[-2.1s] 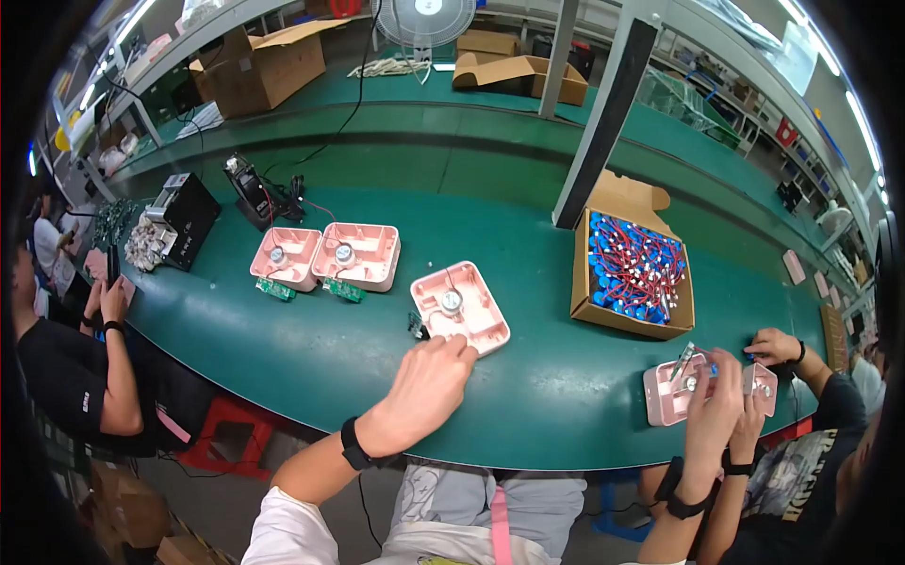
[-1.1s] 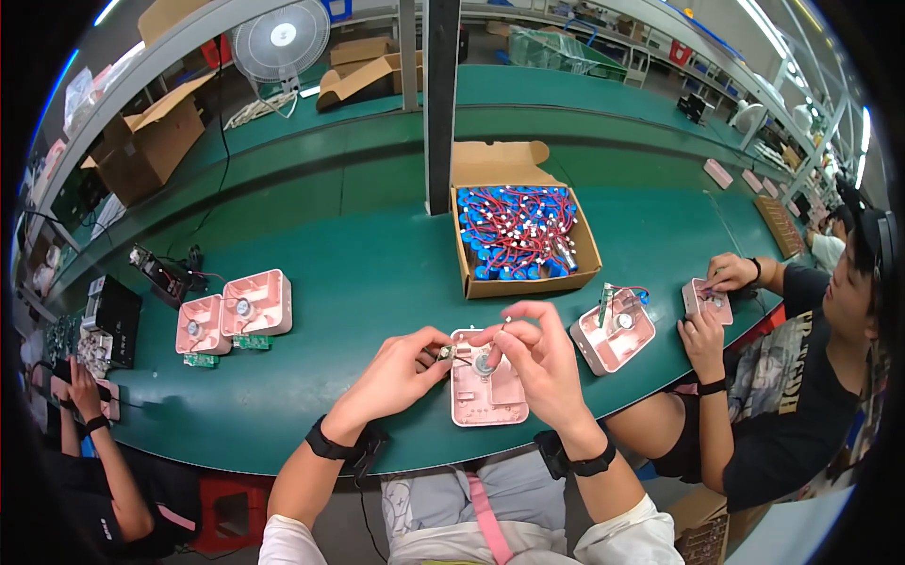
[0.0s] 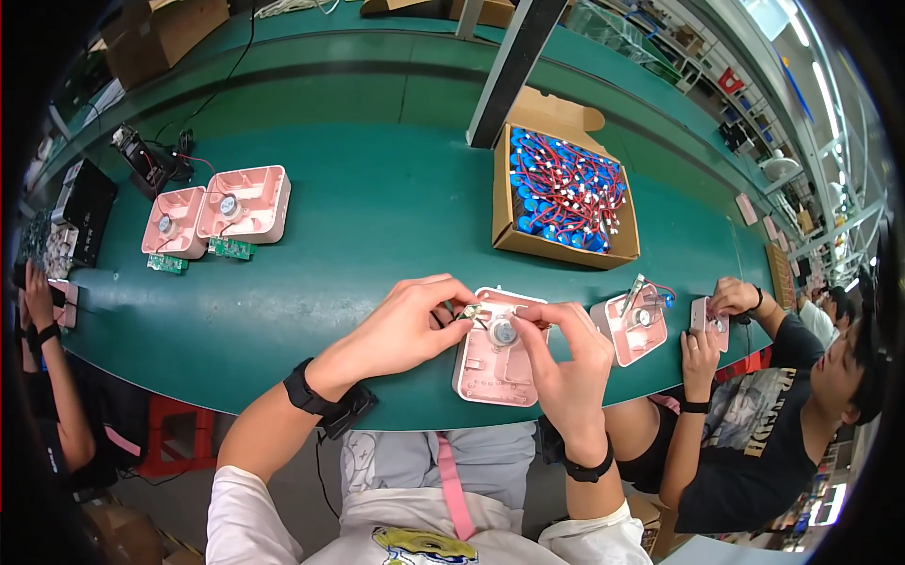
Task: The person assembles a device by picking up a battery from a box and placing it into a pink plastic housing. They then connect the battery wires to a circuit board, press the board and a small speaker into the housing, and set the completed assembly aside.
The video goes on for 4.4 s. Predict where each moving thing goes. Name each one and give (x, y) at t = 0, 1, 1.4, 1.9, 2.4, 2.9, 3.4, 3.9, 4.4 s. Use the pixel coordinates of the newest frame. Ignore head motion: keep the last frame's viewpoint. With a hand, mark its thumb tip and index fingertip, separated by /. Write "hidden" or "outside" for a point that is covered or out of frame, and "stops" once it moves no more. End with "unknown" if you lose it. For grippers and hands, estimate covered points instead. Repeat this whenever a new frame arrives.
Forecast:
blue battery with wires: hidden hidden hidden hidden hidden (607, 240) (625, 253) (516, 339) (539, 315)
green circuit board: (468, 312) (466, 315) (468, 317) (468, 321) (465, 311) (465, 316) (469, 322) (473, 329) (455, 335)
right hand: (521, 324)/(530, 317) (485, 320)/(489, 315) (486, 323)/(492, 317) (486, 321)/(486, 313) (576, 274)/(577, 265) (605, 247)/(607, 231) (643, 222)/(640, 221) (594, 282)/(586, 278) (583, 264)/(576, 257)

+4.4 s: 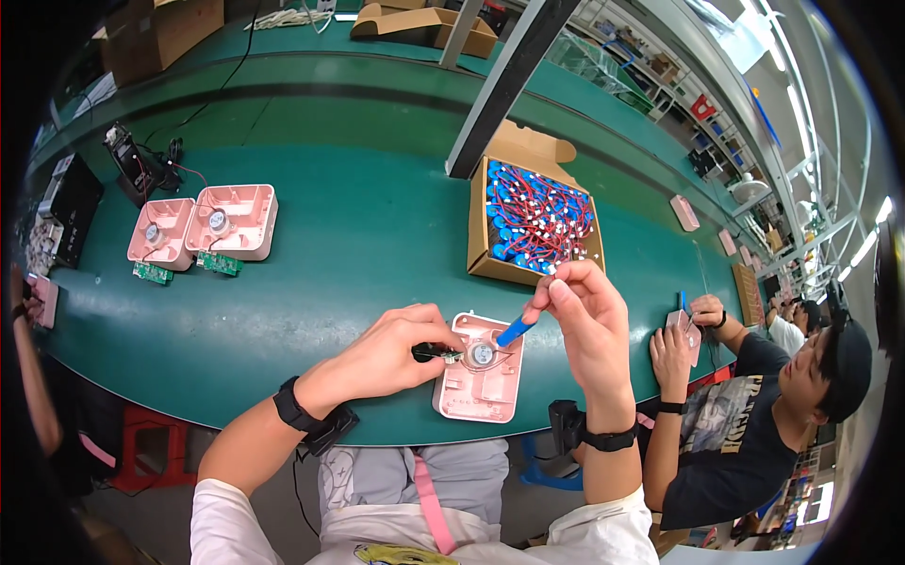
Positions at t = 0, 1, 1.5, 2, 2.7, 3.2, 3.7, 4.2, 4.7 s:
pink plastic housing: (479, 369) (479, 369) (479, 369) (479, 369) (479, 369) (479, 369) (489, 369) (627, 353) (627, 353)
pink plastic housing: (231, 222) (231, 222) (231, 222) (231, 222) (231, 222) (231, 222) (231, 222) (232, 229) (348, 287)
pink plastic housing: (163, 233) (163, 233) (163, 233) (163, 233) (163, 233) (163, 233) (163, 233) (143, 244) (236, 258)
blue battery with wires: (515, 331) (485, 325) (484, 328) (483, 331) (486, 336) (490, 332) (488, 328) (561, 317) (622, 307)
green circuit board: (219, 263) (219, 263) (219, 263) (219, 263) (219, 263) (219, 263) (219, 263) (218, 276) (320, 327)
green circuit board: (153, 273) (153, 273) (153, 273) (153, 273) (153, 273) (153, 273) (153, 273) (179, 286) (214, 302)
left hand: (439, 362)/(461, 349) (447, 354)/(448, 341) (444, 353)/(449, 338) (442, 360)/(454, 344) (444, 369)/(457, 348) (447, 358)/(455, 341) (432, 386)/(452, 374) (155, 253)/(155, 250) (272, 294)/(268, 277)
right hand: (554, 284)/(548, 278) (470, 362)/(470, 351) (470, 363)/(463, 351) (472, 377)/(464, 361) (470, 379)/(462, 366) (475, 360)/(469, 344) (473, 418)/(500, 370) (591, 397)/(624, 367) (468, 446)/(487, 399)

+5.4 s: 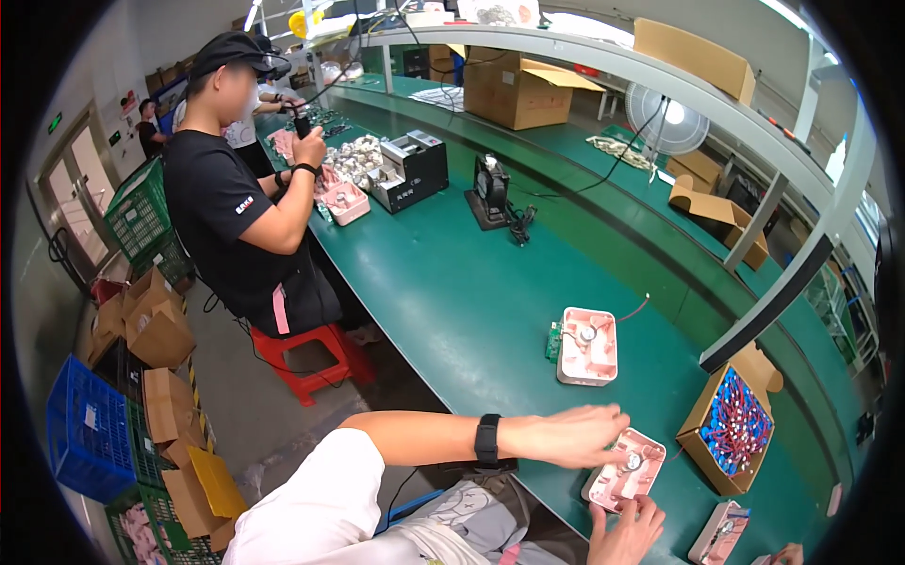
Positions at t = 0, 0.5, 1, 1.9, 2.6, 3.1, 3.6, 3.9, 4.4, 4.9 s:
pink plastic housing: (625, 472) (623, 509) (626, 474) stops
left hand: (620, 448)/(619, 423) (642, 476)/(650, 469) (656, 453)/(665, 442) (654, 450)/(659, 443) (654, 450)/(658, 444) (656, 450)/(658, 440) (654, 451)/(655, 440) (652, 452)/(653, 441) (659, 448)/(660, 439) (661, 446)/(663, 434)
right hand: (603, 507)/(633, 499) (666, 506)/(673, 501) (694, 479)/(696, 470) (673, 469)/(674, 473) (659, 460)/(663, 462) (665, 459)/(668, 458) (662, 456)/(663, 459) (661, 457)/(661, 461) (672, 454)/(674, 454) (759, 445)/(754, 452)

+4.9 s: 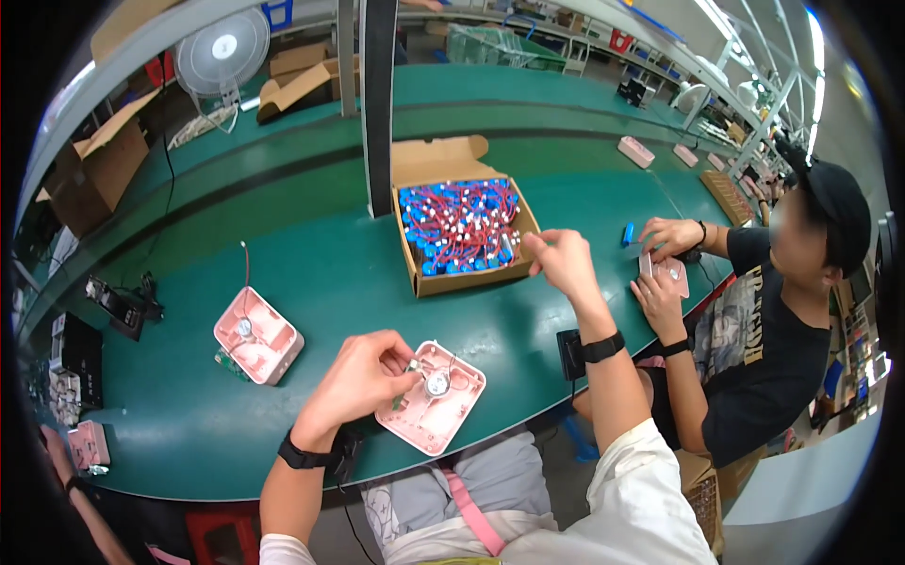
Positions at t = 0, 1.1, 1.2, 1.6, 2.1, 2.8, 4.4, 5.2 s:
pink plastic housing: hidden (205, 346) (205, 346) (205, 346) (205, 346) (205, 346) (184, 341) (338, 329)
pink plastic housing: hidden (164, 369) (164, 369) (164, 369) (164, 369) (164, 369) (133, 365) (269, 276)
blue battery with wires: hidden (423, 383) (426, 388) (457, 370) hidden hidden (583, 263) (583, 263)
green circuit board: (410, 370) hidden hidden (419, 389) (421, 375) (429, 374) (601, 295) (601, 295)
green circuit board: hidden (209, 383) (209, 383) (209, 383) (209, 383) (209, 383) (191, 384) (308, 365)
left hand: (416, 375)/(404, 364) (418, 402)/(407, 389) (417, 404)/(405, 392) (423, 393)/(411, 385) (421, 383)/(410, 376) (426, 380)/(415, 377) (178, 363)/(148, 339) (305, 329)/(299, 289)
right hand: (530, 238)/(533, 244) (478, 321)/(475, 318) (483, 330)/(480, 329) (498, 328)/(495, 326) (435, 375)/(438, 370) (441, 380)/(443, 376) (471, 419)/(464, 363) (506, 388)/(516, 371)

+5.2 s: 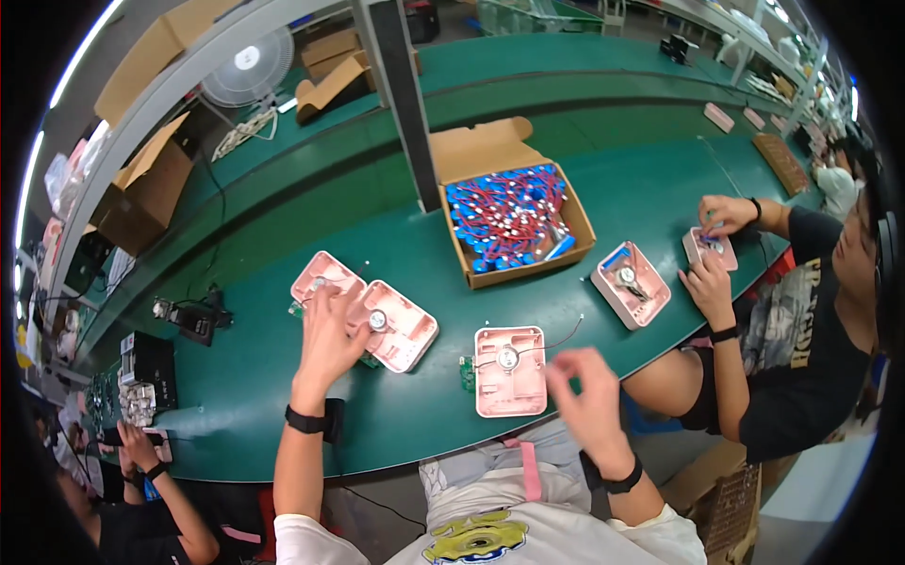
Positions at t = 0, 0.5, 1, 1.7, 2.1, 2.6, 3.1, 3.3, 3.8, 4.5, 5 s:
blue battery with wires: hidden hidden hidden hidden hidden hidden hidden hidden (539, 327) (518, 355) (514, 361)
green circuit board: (467, 373) (474, 351) (466, 356) (475, 369) (487, 371) (491, 375) (470, 363) (471, 363) (479, 377) stops
left hand: (363, 327)/(354, 292) (471, 368)/(463, 338) (468, 364)/(464, 353) (478, 377)/(473, 361) (487, 381)/(483, 364) (489, 387)/(487, 369) (476, 372)/(471, 361) (478, 373)/(473, 362) (482, 383)/(476, 371) stops
right hand: (542, 380)/(552, 364) (575, 335)/(568, 321) (554, 347)/(543, 339) (494, 367)/(499, 363) (503, 369)/(505, 367) (504, 373)/(507, 373) (554, 267)/(559, 262) (534, 245)/(540, 241) (556, 301)/(552, 302) (515, 344)/(513, 339) (519, 351)/(511, 342)

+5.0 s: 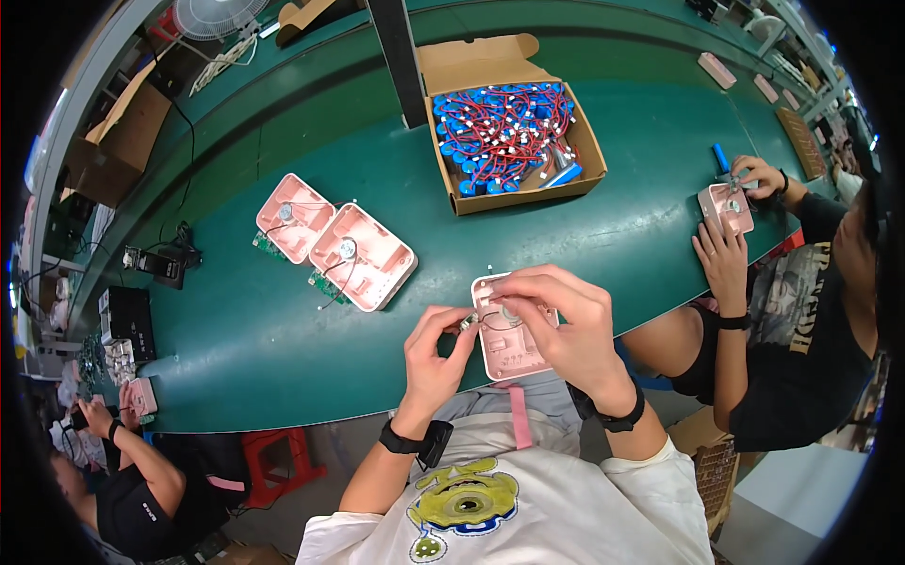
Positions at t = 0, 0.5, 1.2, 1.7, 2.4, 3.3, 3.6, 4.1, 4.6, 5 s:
pink plastic housing: (513, 326) (513, 326) (513, 326) (513, 326) (513, 326) (660, 274) (672, 265) stops
pink plastic housing: (362, 256) (362, 256) (362, 256) (362, 256) (362, 256) (351, 274) (416, 310) (521, 332) stops
blue battery with wires: (511, 312) (506, 305) (486, 301) (499, 289) hidden (665, 249) (684, 241) stops
green circuit board: (468, 321) (465, 324) (461, 328) (472, 323) (544, 318) (641, 280) (665, 270) stops
green circuit board: (328, 287) (328, 287) (328, 287) (328, 287) (328, 287) (308, 301) (369, 334) (425, 325) (464, 320) (464, 320)
left hand: (473, 329)/(468, 312) (472, 329)/(466, 311) (469, 334)/(463, 314) (474, 330)/(472, 309) (494, 318)/(496, 303) (370, 334)/(362, 312) (421, 377)/(423, 363) (408, 339)/(400, 309) (469, 327)/(463, 310) (470, 328)/(467, 313)
right hand: (515, 295)/(506, 284) (524, 287)/(523, 278) (486, 334)/(486, 327) (491, 330)/(491, 325) (505, 324)/(511, 301) (640, 309)/(660, 277) (508, 353)/(499, 336) (481, 357)/(472, 346) (550, 304)/(546, 296) (550, 309)/(550, 301)

